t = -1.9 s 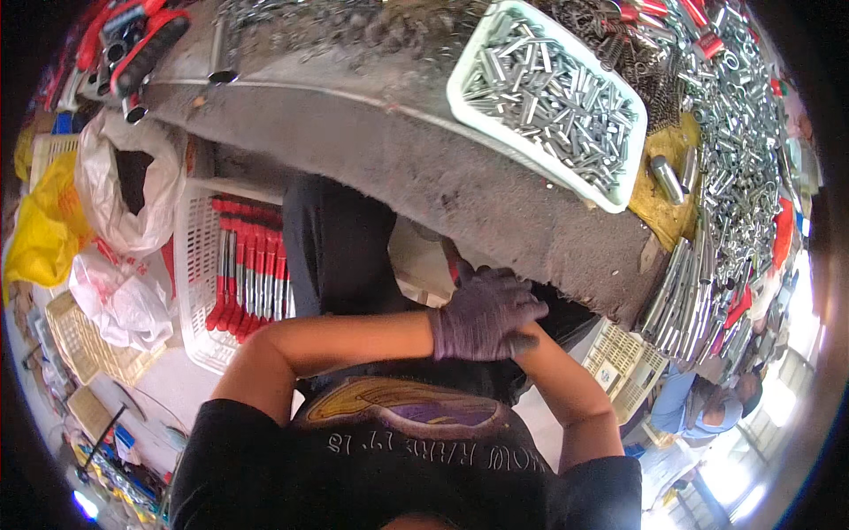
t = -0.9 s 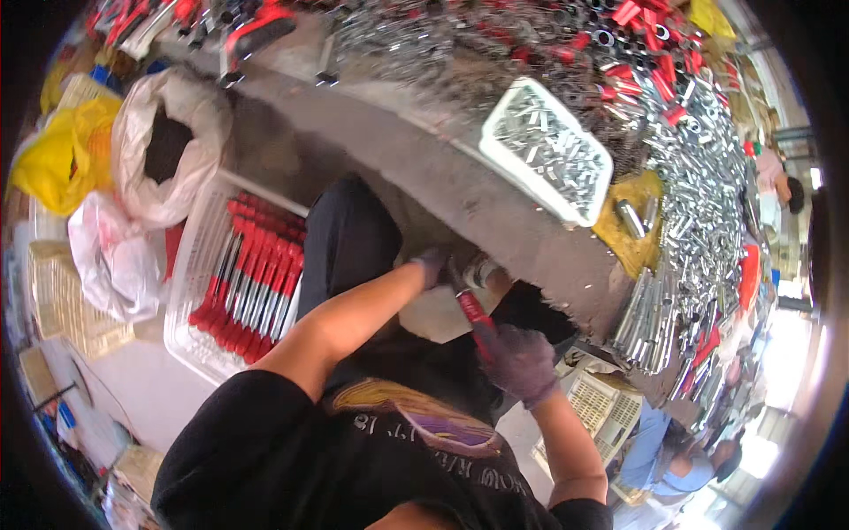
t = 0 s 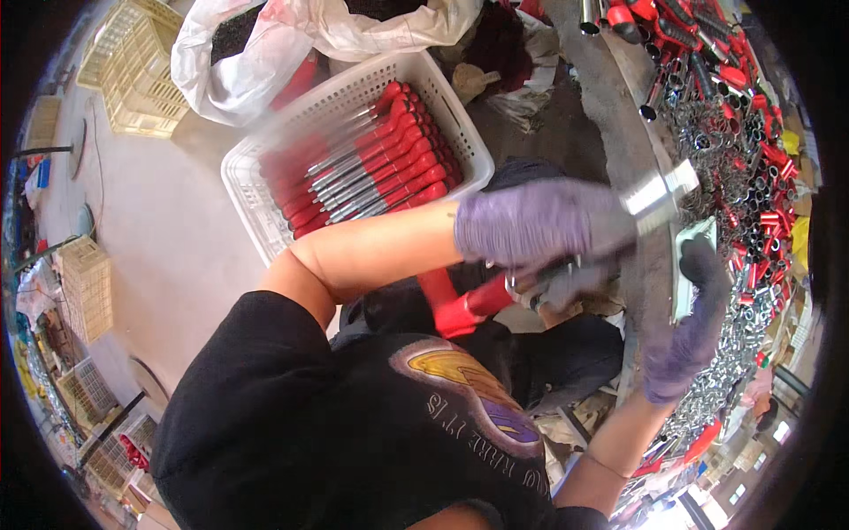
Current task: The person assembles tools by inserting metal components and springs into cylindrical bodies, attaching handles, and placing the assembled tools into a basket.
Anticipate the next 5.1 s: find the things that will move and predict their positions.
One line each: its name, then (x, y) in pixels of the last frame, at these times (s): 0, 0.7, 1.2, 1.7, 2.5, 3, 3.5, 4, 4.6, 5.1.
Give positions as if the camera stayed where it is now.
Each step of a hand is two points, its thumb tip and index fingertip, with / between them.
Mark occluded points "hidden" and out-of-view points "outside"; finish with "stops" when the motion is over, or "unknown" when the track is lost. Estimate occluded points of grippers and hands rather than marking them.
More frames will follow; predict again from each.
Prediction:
assembled red-handled tool: (511, 285) (530, 172) (326, 139) hidden hidden hidden hidden hidden hidden hidden
slim steel rod: hidden hidden hidden hidden hidden hidden (690, 299) (698, 276) (687, 283) (684, 290)
left hand: (620, 232)/(607, 256) (443, 72)/(461, 71) (333, 151)/(330, 144) (402, 105)/(400, 92) (407, 98)/(409, 77) (686, 358)/(708, 337) (688, 311)/(684, 300) (691, 281)/(690, 270) (678, 288)/(683, 269) (674, 292)/(683, 275)
right hand: (641, 308)/(692, 245) (669, 236)/(674, 202) (571, 315)/(574, 298) (555, 319)/(566, 299) (672, 385)/(671, 390) (725, 379)/(730, 376) (723, 253)/(728, 246) (752, 300)/(745, 286) (722, 220)/(720, 218) (721, 233)/(719, 230)

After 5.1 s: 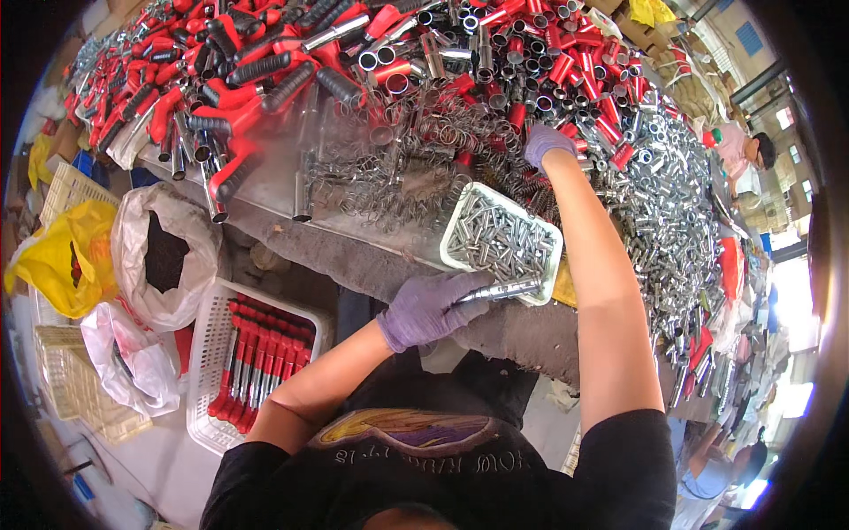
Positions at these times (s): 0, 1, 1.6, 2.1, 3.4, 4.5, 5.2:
slim steel rod: (497, 291) (483, 277) (495, 350) hidden hidden hidden hidden
steel tube body: hidden (606, 191) (536, 305) (511, 307) (487, 306) (491, 294) (517, 280)
left hand: (484, 309)/(487, 279) (474, 279)/(477, 277) (507, 317)/(515, 313) (496, 333)/(499, 332) (485, 326)/(480, 284) (507, 304)/(511, 270) (509, 308)/(504, 273)
right hand: (541, 149)/(541, 146) (640, 197)/(635, 175) (563, 260)/(551, 261) (551, 267)/(543, 263) (501, 312)/(503, 281) (501, 267)/(508, 262) (624, 151)/(635, 146)

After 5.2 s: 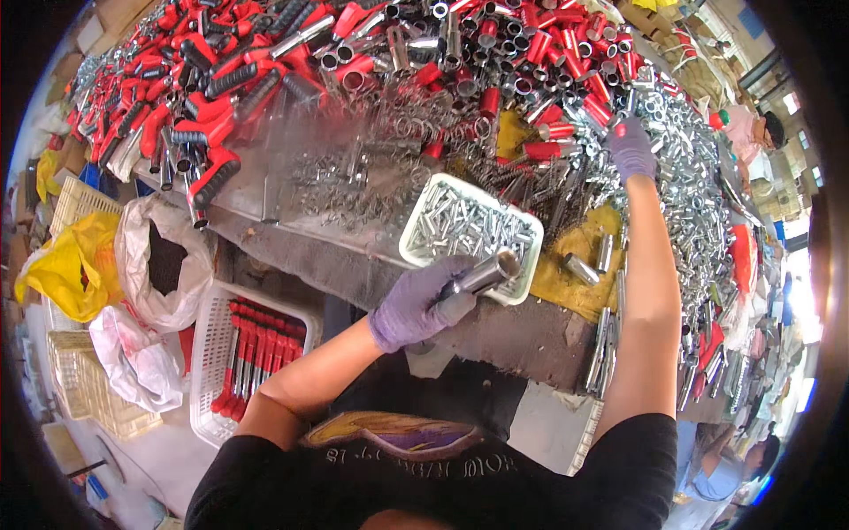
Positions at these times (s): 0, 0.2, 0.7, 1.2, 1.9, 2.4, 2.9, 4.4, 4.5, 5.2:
steel tube body: (483, 274) (491, 271) (480, 278) (462, 292) (446, 284) (473, 289) (478, 284) (473, 289) (478, 293) (464, 289)
red cylindrical sleeve: (618, 130) (615, 160) (536, 258) (499, 273) (484, 266) (519, 272) (526, 264) (526, 266) (528, 275) (507, 274)
dark coil spring: hidden hidden hidden hidden (537, 252) (531, 268) (522, 264) (549, 253) (556, 263) (555, 292)
red and black pistol-grip handle: (212, 176) (212, 176) (212, 176) (212, 176) (212, 176) (212, 176) (212, 176) (212, 176) (212, 176) (708, 24)
left hand: (472, 304)/(470, 267) (480, 298)/(479, 259) (490, 305)/(491, 254) (487, 320)/(487, 256) (467, 299)/(482, 255) (487, 313)/(499, 258) (488, 312)/(502, 264) (491, 315)/(496, 261) (495, 319)/(502, 264) (484, 317)/(494, 265)
right hand: (613, 128)/(626, 122) (613, 149)/(633, 129) (540, 255)/(558, 222) (575, 201)/(580, 193) (580, 240)/(577, 217) (546, 266)/(560, 250) (528, 258)/(530, 236) (231, 226)/(194, 200) (207, 223)/(183, 216) (767, 140)/(669, 17)

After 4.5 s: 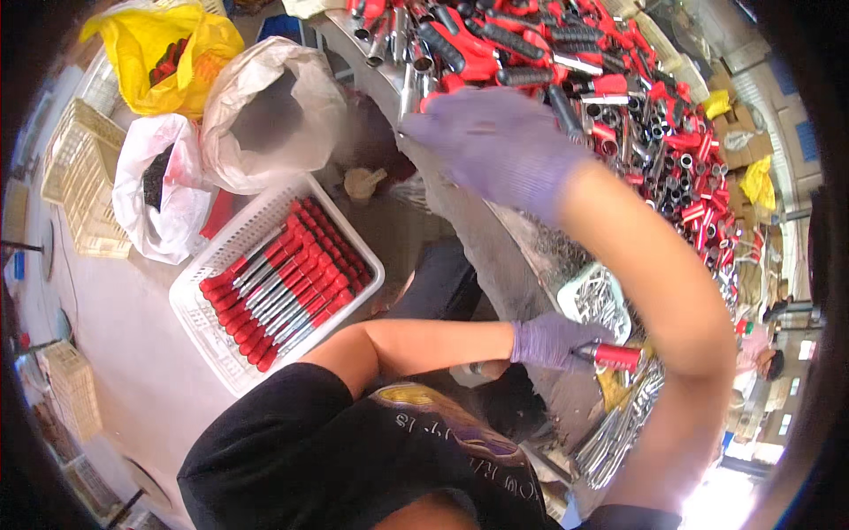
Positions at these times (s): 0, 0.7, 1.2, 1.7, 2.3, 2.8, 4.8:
steel tube body: (586, 351) (578, 343) (572, 356) (569, 376) (558, 384) (549, 389) (541, 376)
red cylindrical sleeve: (617, 356) (605, 348) (595, 371) (598, 397) (583, 408) (570, 417) (564, 402)
dark coil spring: (647, 360) (629, 377) (619, 386) hidden hidden hidden hidden
red and black pistol-grip handle: (431, 101) (788, 313) (672, 413) (638, 428) (615, 443) (597, 456) (590, 436)
left hand: (591, 375)/(611, 341) (580, 369)/(607, 339) (572, 383)/(594, 354) (564, 397)/(591, 370) (557, 403)/(570, 383) (538, 396)/(562, 388) (536, 385)/(556, 374)
right hand: (466, 155)/(436, 123) (777, 363)/(778, 295) (661, 439)/(687, 406) (623, 437)/(638, 415) (601, 449)/(620, 428) (580, 462)/(600, 440) (581, 448)/(585, 441)

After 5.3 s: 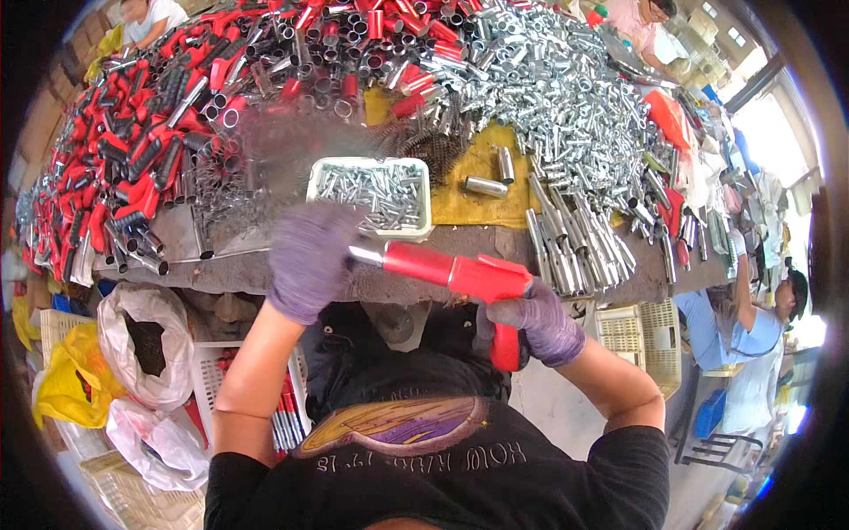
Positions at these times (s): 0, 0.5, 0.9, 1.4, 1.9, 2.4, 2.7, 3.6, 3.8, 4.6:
steel tube body: (361, 253) (275, 235) (410, 270) (446, 264) (434, 280) (424, 287) (435, 272) (433, 292) (438, 290) (357, 336)
red cylindrical sleeve: (418, 262) (351, 297) hidden hidden hidden hidden hidden hidden hidden (419, 343)
red and black pistol-grip handle: (499, 286) (415, 341) (335, 304) (333, 311) (334, 308) (339, 310) (340, 311) (334, 313) (336, 311) (476, 346)
small steel nozzle piece: hidden hidden hidden (473, 236) (466, 257) (454, 264) (456, 253) (479, 263) (493, 261) (282, 326)
ribbed steel end cap: hidden hidden hidden hidden hidden (522, 89) (448, 235) (458, 274) (470, 272) (300, 328)
left hand: (346, 241)/(345, 212) (254, 205)/(260, 229) (426, 294)/(423, 278) (456, 289)/(445, 281) (451, 300)/(442, 290) (446, 299)/(442, 285) (450, 293)/(446, 276) (452, 308)/(441, 291) (453, 313)/(447, 287) (344, 331)/(344, 319)
right hand: (486, 314)/(469, 295) (431, 365)/(410, 306) (598, 162)/(609, 160) (498, 225)/(487, 212) (571, 95)/(563, 81) (536, 98)/(534, 92) (466, 239)/(449, 214) (458, 298)/(456, 253) (454, 299)/(458, 252) (474, 369)/(460, 327)

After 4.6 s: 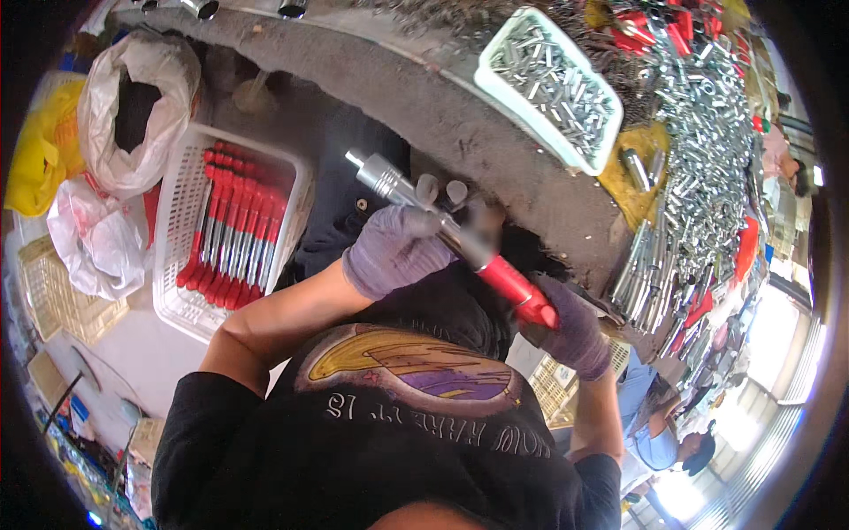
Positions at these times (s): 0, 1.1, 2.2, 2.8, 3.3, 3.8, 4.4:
steel tube body: (435, 223) (430, 222) hidden (416, 229) (378, 212) (304, 260) (317, 229)
red cylindrical sleeve: (504, 278) hidden hidden (436, 257) (420, 267) (383, 321) (380, 276)
red and black pistol-grip handle: (539, 310) (466, 261) hidden (512, 290) (454, 329) (448, 367) (436, 336)
ribbed steel end cap: (381, 176) (409, 196) hidden hidden (349, 147) hidden hidden
left hand: (443, 217)/(449, 200) (460, 239)/(458, 244) (473, 277)/(481, 268) (416, 205)/(419, 206) (334, 110)/(351, 126) (147, 129)/(170, 169) (297, 241)/(250, 202)
right hand: (520, 330)/(536, 280) (451, 266)/(457, 242) (434, 243)/(440, 229) (465, 304)/(451, 274) (438, 334)/(450, 300) (469, 359)/(430, 313) (422, 344)/(438, 281)

